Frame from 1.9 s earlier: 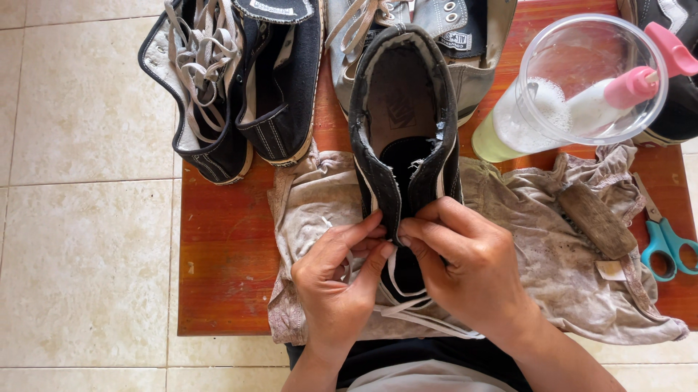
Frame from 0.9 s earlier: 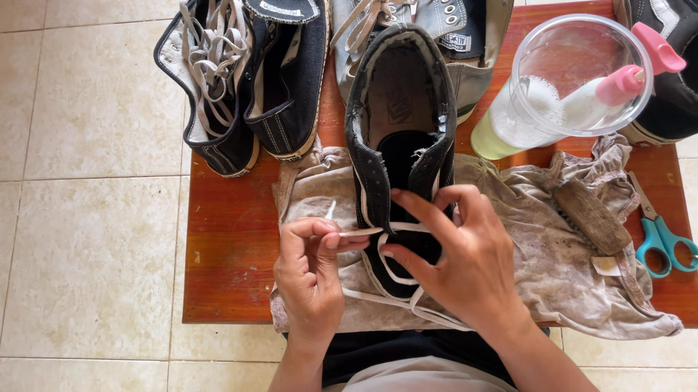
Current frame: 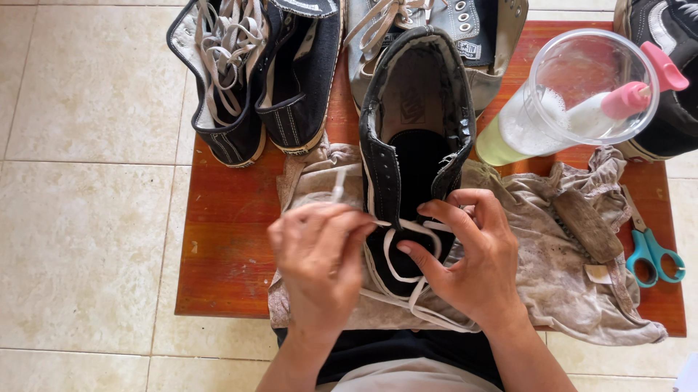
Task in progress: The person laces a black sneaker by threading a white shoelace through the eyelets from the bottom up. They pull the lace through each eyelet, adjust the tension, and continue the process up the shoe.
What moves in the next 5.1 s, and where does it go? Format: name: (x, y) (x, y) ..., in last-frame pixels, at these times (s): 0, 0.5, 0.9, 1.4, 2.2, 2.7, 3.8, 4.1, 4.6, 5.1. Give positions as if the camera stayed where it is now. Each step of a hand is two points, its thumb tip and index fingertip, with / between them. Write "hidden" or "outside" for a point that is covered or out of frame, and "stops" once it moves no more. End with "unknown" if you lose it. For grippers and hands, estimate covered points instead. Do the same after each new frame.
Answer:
white shoelace: (388, 235) (392, 231) (395, 231) (395, 231) (398, 231) (393, 228) (399, 228) (400, 228) (403, 225) (405, 225)
left hand: (366, 222)/(368, 218) (358, 226)/(348, 185) (370, 216)/(367, 217) (381, 220)/(376, 196) (359, 230)/(382, 194) (323, 207)/(318, 212) (384, 214)/(378, 216) stops
right hand: (402, 240)/(423, 208) (427, 234)/(435, 214) (432, 220)/(423, 211) (442, 218)/(432, 217) (465, 216)/(433, 215) (469, 214)/(439, 220) (453, 225)/(437, 223) (401, 278)/(433, 234) (450, 220)/(457, 222) (455, 215)/(458, 208)

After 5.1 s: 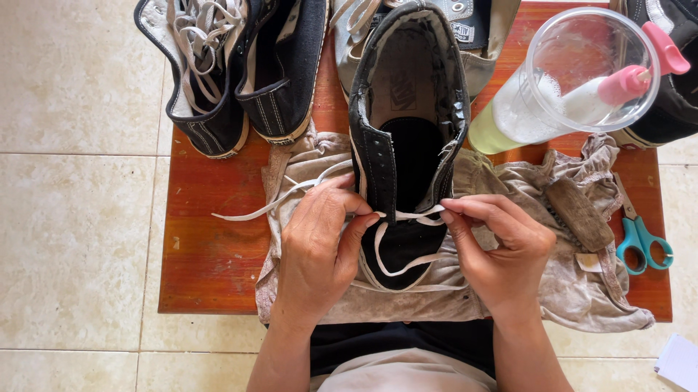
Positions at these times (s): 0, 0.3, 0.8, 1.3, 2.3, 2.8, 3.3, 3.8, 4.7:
white shoelace: (396, 218) (397, 219) (396, 221) (394, 219) (394, 220) (395, 219) (389, 222) (392, 220) (388, 230)
left hand: (370, 209)/(367, 212) (367, 210)/(365, 213) (366, 214)/(365, 216) (353, 216)/(348, 221) (358, 216)/(353, 195) (380, 220)/(373, 217) (372, 214)/(369, 220) (382, 217)/(378, 217) (388, 215)/(377, 231)
right hand: (448, 207)/(450, 200) (455, 235)/(444, 233) (464, 238)/(453, 243) (403, 252)/(429, 223) (411, 223)/(412, 211) (417, 214)/(416, 213) (424, 211)/(408, 203) (409, 204)/(399, 207) (416, 215)/(401, 211)

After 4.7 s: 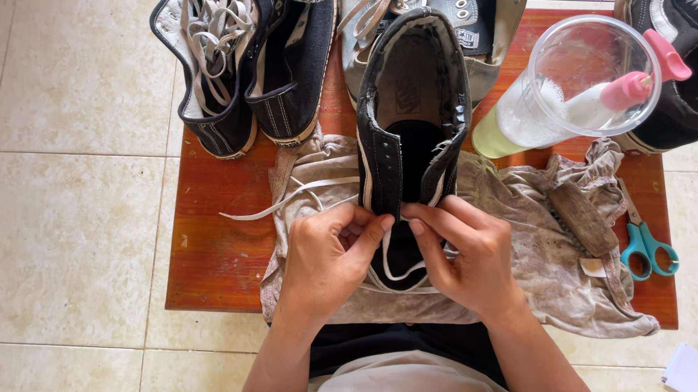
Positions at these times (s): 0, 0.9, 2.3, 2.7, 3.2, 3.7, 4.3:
white shoelace: (389, 231) (393, 224) (392, 224) (390, 227) (401, 219) (399, 219) (392, 225)
left hand: (389, 216)/(379, 232) (387, 221)/(381, 226) (390, 211)/(378, 223) (384, 218)/(379, 222) (385, 222)/(377, 223) (384, 224)/(376, 223) (374, 222)/(371, 219)
right hand: (417, 216)/(403, 212) (412, 216)/(406, 212) (411, 214)/(399, 218) (404, 223)/(403, 222) (424, 206)/(419, 193) (415, 212)/(410, 204) (415, 219)/(409, 218)

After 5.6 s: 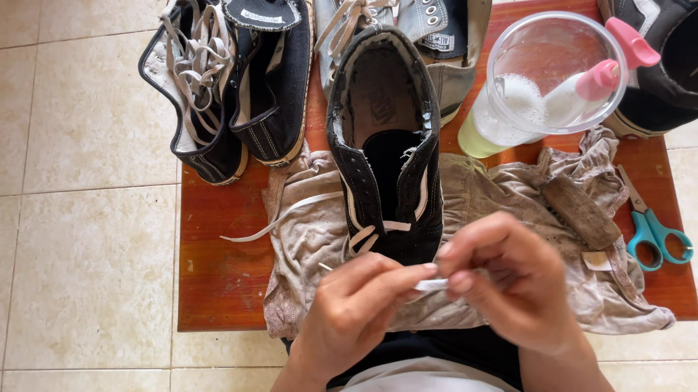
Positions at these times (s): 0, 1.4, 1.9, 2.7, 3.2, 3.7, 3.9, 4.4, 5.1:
white shoelace: (420, 283) (420, 268) (407, 255) (403, 219) (407, 221) (400, 222) (400, 223) (405, 225) (409, 229)
left hand: (414, 290)/(422, 252) (394, 277)/(401, 265) (409, 272)/(406, 238) (385, 231)/(401, 210) (387, 225)/(406, 210) (385, 218)/(397, 210) (385, 215)/(399, 211) (392, 216)/(403, 213) (403, 216)/(408, 215)
right hand: (448, 283)/(443, 263) (442, 269)/(455, 256) (425, 254)/(419, 245) (417, 222)/(409, 218) (423, 217)/(448, 215) (426, 213)/(465, 214) (424, 215)/(458, 211) (420, 216)/(443, 205) (420, 217)/(436, 204)

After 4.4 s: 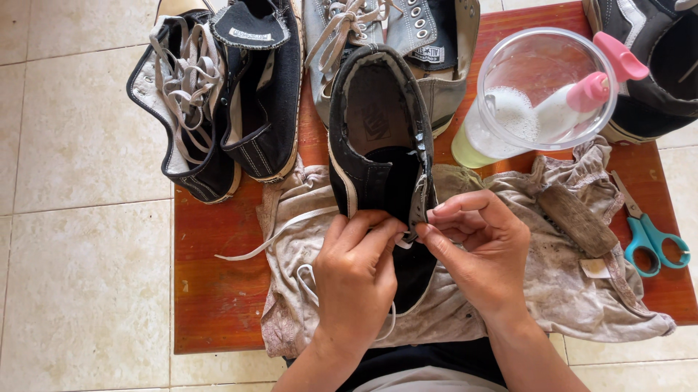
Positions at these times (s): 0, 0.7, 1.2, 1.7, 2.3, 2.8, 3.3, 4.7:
white shoelace: (402, 240) (407, 243) (404, 242) (430, 233) (403, 241) (401, 239) (397, 239) (391, 243)
left hand: (389, 231)/(400, 227) (400, 230)/(406, 230) (404, 247)/(407, 229) (432, 283)/(410, 236) (369, 259)/(388, 232) (352, 260)/(386, 223) stops
right hand: (418, 229)/(440, 218) (418, 231)/(433, 217) (431, 239)/(441, 229) (508, 227)/(512, 214) (458, 226)/(457, 226) (479, 227)/(483, 206) (500, 220)/(487, 209) (415, 231)/(424, 226)

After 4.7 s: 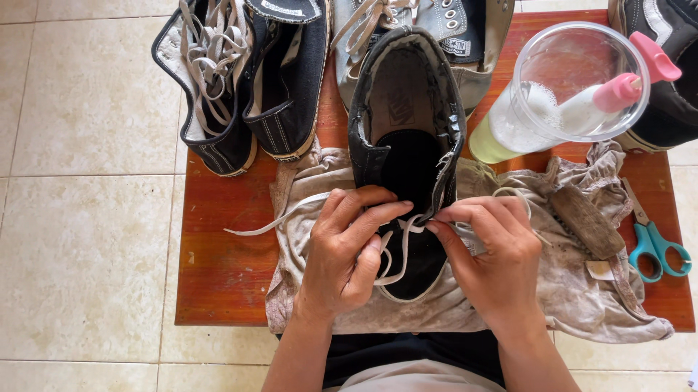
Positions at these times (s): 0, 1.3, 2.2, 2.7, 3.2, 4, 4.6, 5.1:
white shoelace: (409, 226) (410, 226) (434, 225) (431, 223) (435, 224) (445, 279) (438, 273) (431, 272)
left hand: (376, 234)/(408, 205) (367, 232)/(398, 198) (388, 239)/(404, 225) (399, 230)/(396, 229) (433, 252)/(425, 234) (436, 280)/(427, 265) (427, 276)/(429, 272) (399, 260)/(404, 233)
right hand: (434, 217)/(444, 212) (493, 209)/(500, 210) (499, 282)/(485, 284) (534, 292)/(509, 301) (539, 325)/(503, 330) outside/(696, 296) (503, 286)/(488, 305) (554, 271)/(528, 286)

